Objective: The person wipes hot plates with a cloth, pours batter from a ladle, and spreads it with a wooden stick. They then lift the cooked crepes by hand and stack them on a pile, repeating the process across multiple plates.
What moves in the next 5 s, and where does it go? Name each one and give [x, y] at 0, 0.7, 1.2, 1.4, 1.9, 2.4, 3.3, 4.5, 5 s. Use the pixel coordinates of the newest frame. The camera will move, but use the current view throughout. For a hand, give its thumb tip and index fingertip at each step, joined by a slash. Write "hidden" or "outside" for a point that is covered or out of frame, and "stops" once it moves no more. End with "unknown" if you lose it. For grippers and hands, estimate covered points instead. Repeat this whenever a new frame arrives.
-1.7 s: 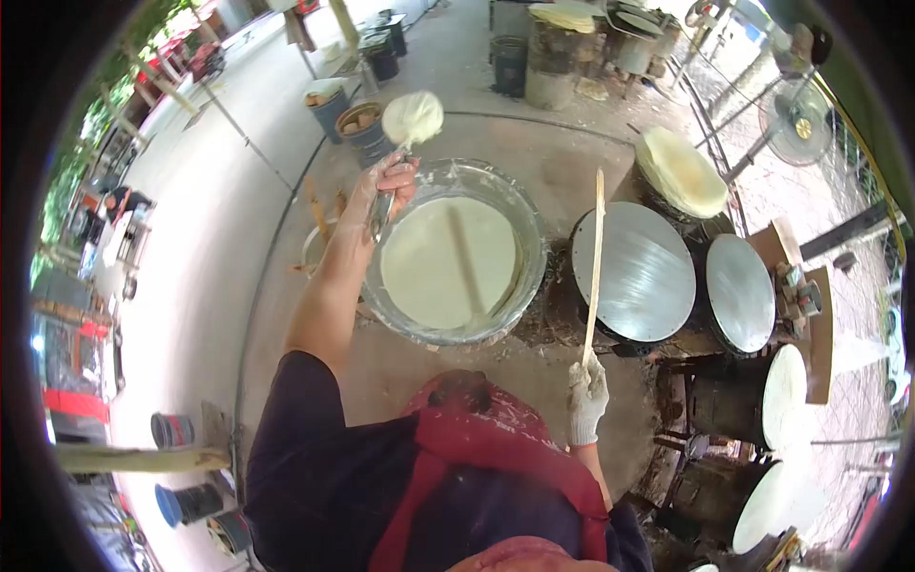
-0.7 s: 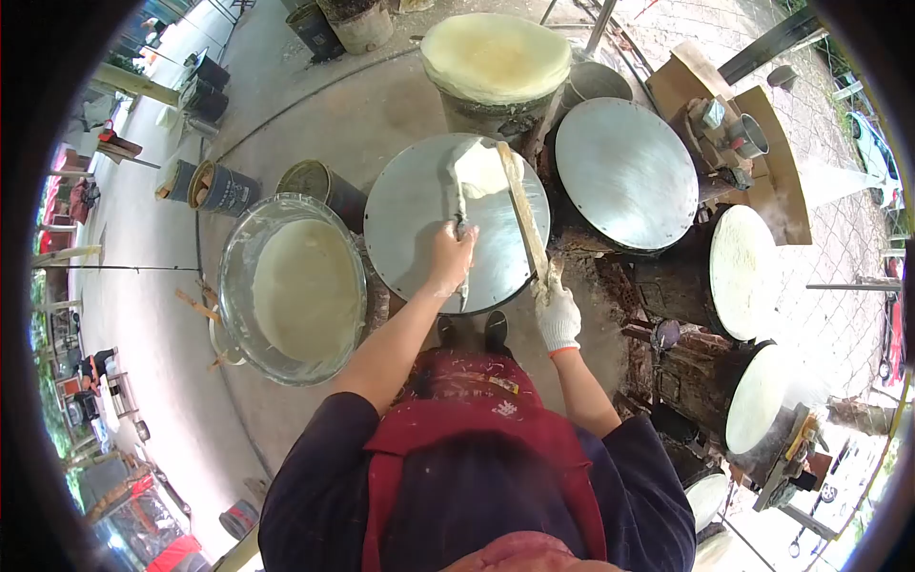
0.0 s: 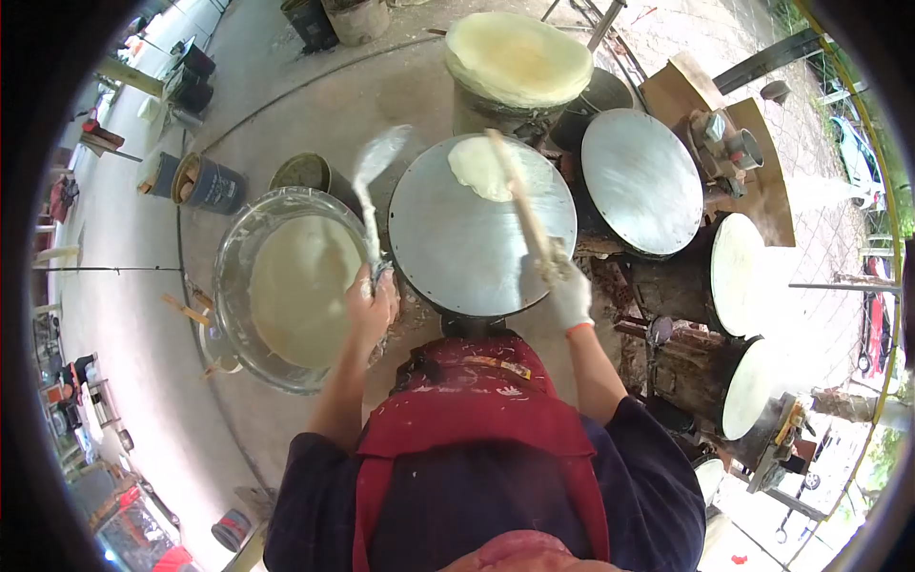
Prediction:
metal ladle: [369, 217] [360, 305] [383, 325] [388, 329] [391, 339] [395, 278] [350, 397] [464, 388] [482, 375]
long wooden spreading stick: [526, 212] [491, 212] [520, 192] [495, 211] [510, 223] [531, 193] [436, 311] [555, 241] [552, 205]
left hand: [388, 272]/[393, 277] [382, 327]/[389, 337] [412, 343]/[418, 349] [417, 346]/[422, 353] [415, 355]/[419, 362] [410, 307]/[398, 314] [379, 422]/[384, 418] [491, 403]/[496, 406] [508, 392]/[511, 396]
right hand: [542, 263]/[544, 251] [544, 248]/[537, 244] [560, 214]/[550, 210] [554, 220]/[544, 219] [559, 213]/[546, 209] [564, 198]/[548, 193] [446, 329]/[447, 329] [580, 275]/[577, 271] [558, 219]/[561, 209]

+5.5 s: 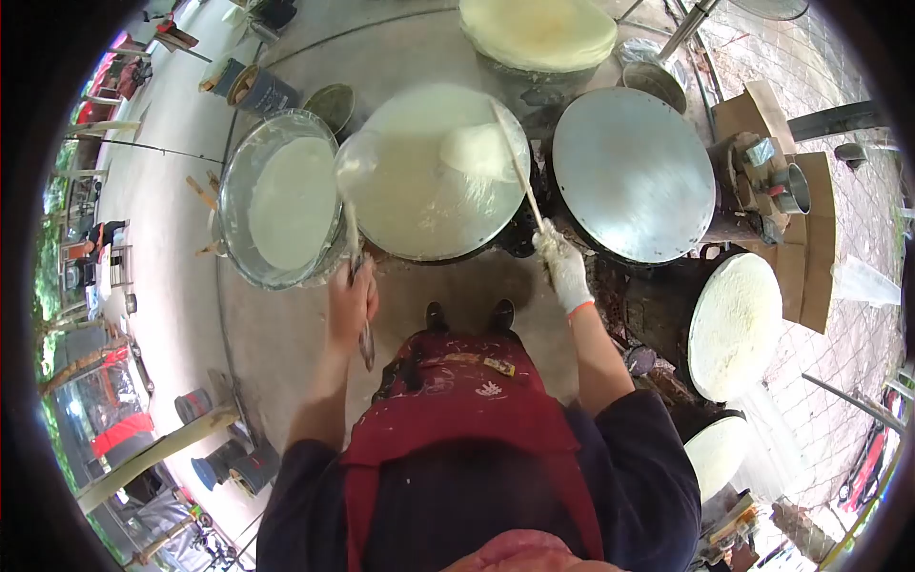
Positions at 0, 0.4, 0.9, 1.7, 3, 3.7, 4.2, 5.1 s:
metal ladle: [353, 236] [415, 172] [384, 229] [695, 163] [539, 161] [518, 202] [561, 152] [464, 166]
long wooden spreading stick: [526, 186] [505, 221] [424, 241] [704, 204] [703, 170] [693, 171] [669, 157] [567, 198]
left hand: [369, 259]/[372, 274] [423, 182]/[420, 196] [384, 225]/[390, 230] [695, 168]/[691, 183] [549, 195]/[548, 211] [530, 229]/[528, 241] [556, 185]/[542, 184] [461, 218]/[458, 225]
right hand: [533, 241]/[532, 232] [504, 280]/[513, 268] [435, 287]/[442, 275] [694, 262]/[699, 256] [712, 210]/[704, 207] [708, 200]/[700, 190] [702, 197]/[695, 190] [563, 214]/[564, 219]

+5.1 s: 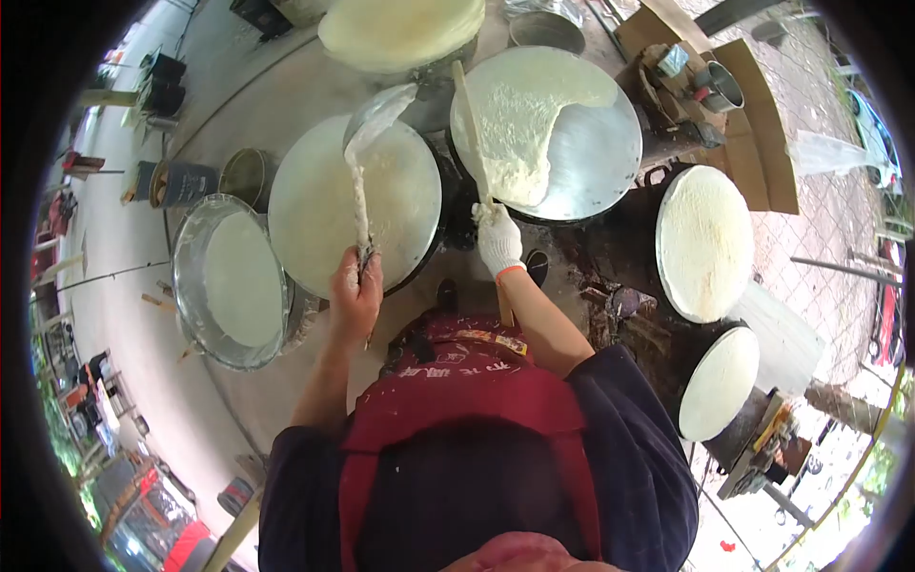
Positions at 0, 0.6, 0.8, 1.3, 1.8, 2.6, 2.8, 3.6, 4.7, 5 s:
metal ladle: [360, 207] [380, 239] [426, 236] [478, 235] [487, 240] [559, 160] [574, 114] [527, 141] [720, 244] [733, 227]
long wooden spreading stick: [482, 186] [584, 177] [551, 215] [615, 170] [605, 113] [647, 166] [629, 192] [605, 183] [722, 350] [673, 383]
left hand: [376, 260]/[377, 266] [401, 288]/[403, 298] [448, 287]/[449, 302] [502, 289]/[502, 297] [509, 290]/[510, 300] [569, 188]/[564, 203] [580, 130]/[574, 144] [499, 158]/[508, 169] [700, 244]/[713, 268] [718, 224]/[723, 244]
right hand: [483, 205]/[488, 207] [580, 223]/[583, 231] [582, 243]/[588, 248] [632, 220]/[646, 204] [629, 136]/[629, 122] [660, 202]/[649, 202] [655, 236]/[644, 227] [605, 231]/[595, 225] [698, 381]/[707, 380] [642, 422]/[660, 422]

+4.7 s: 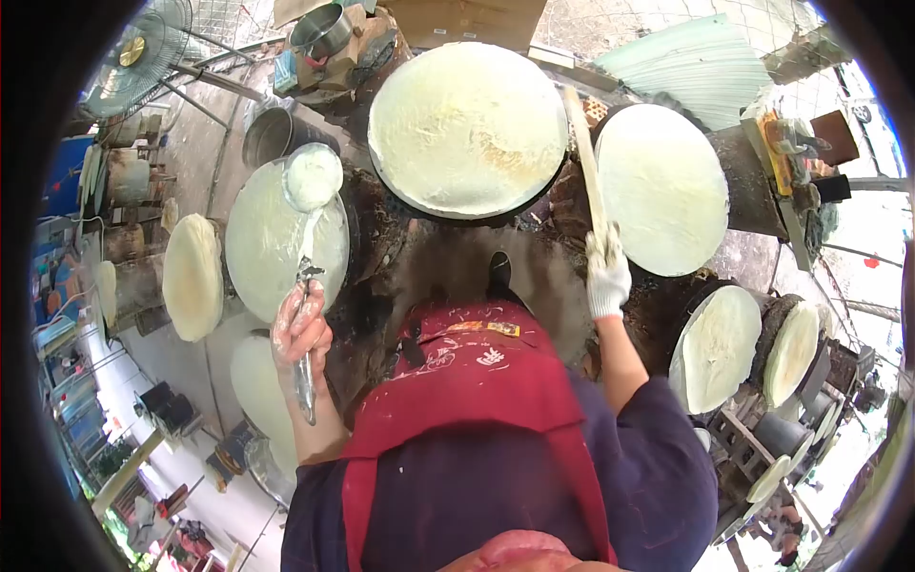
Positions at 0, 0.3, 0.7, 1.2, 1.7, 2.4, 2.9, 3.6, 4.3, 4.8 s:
metal ladle: [307, 250] [304, 216] [271, 224] [247, 257] [247, 281] [286, 225] [298, 247] [233, 336] [283, 269] [416, 418]
long wooden spreading stick: [590, 183] [576, 271] [509, 307] [444, 224] [369, 167] [778, 237] [710, 325] [620, 406] [793, 376] [848, 474]
thin round crepe: [467, 130] [467, 130] [467, 130] [467, 130] [468, 122] [686, 128] [799, 406] [714, 382] [744, 346] [874, 346]
thin round crepe: [716, 347] [716, 347] [716, 347] [716, 347] [716, 347] [716, 347] [716, 347] hidden hidden [857, 314]
left hand: [289, 292]/[311, 288] [284, 252]/[306, 249] [261, 252]/[276, 253] [245, 285]/[258, 284] [246, 311]/[260, 308] [270, 258]/[285, 257] [267, 276]/[294, 284] [200, 361]/[230, 389] [249, 294]/[281, 312] [326, 452]/[402, 474]
right hand: [597, 243]/[613, 225] [577, 340]/[600, 319] [535, 365]/[550, 345] [475, 278]/[482, 254] [400, 183]/[400, 151] [794, 151]/[805, 123] unknown

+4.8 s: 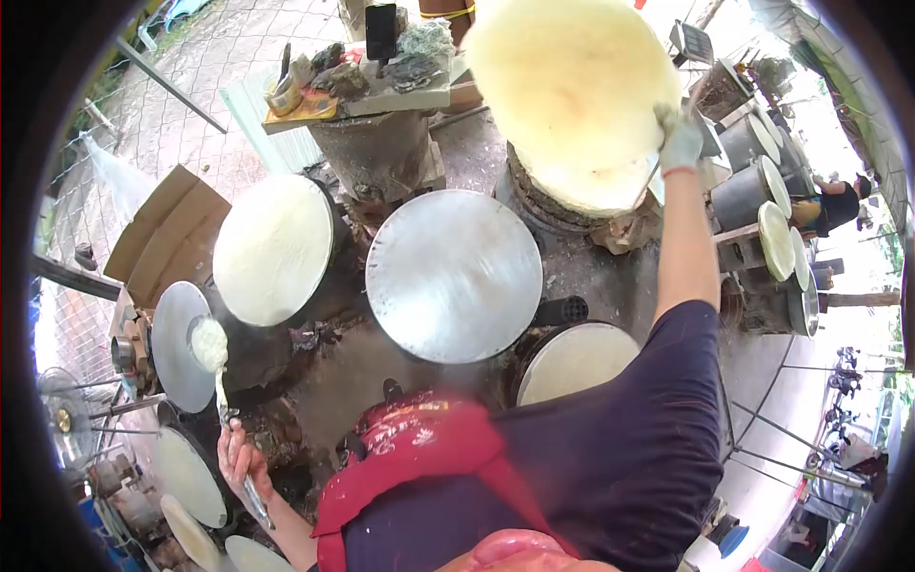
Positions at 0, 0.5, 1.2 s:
metal ladle: [223, 403] [233, 428] outside
long wooden spreading stick: [672, 143] [634, 186] [279, 497]
thin round crepe: [572, 83] [566, 150] hidden
thin round crepe: [572, 89] [564, 153] hidden
left hand: [217, 435]/[229, 422] [231, 462]/[241, 452] outside
right hand: [662, 113]/[666, 105] [614, 184]/[622, 186] [321, 515]/[302, 501]

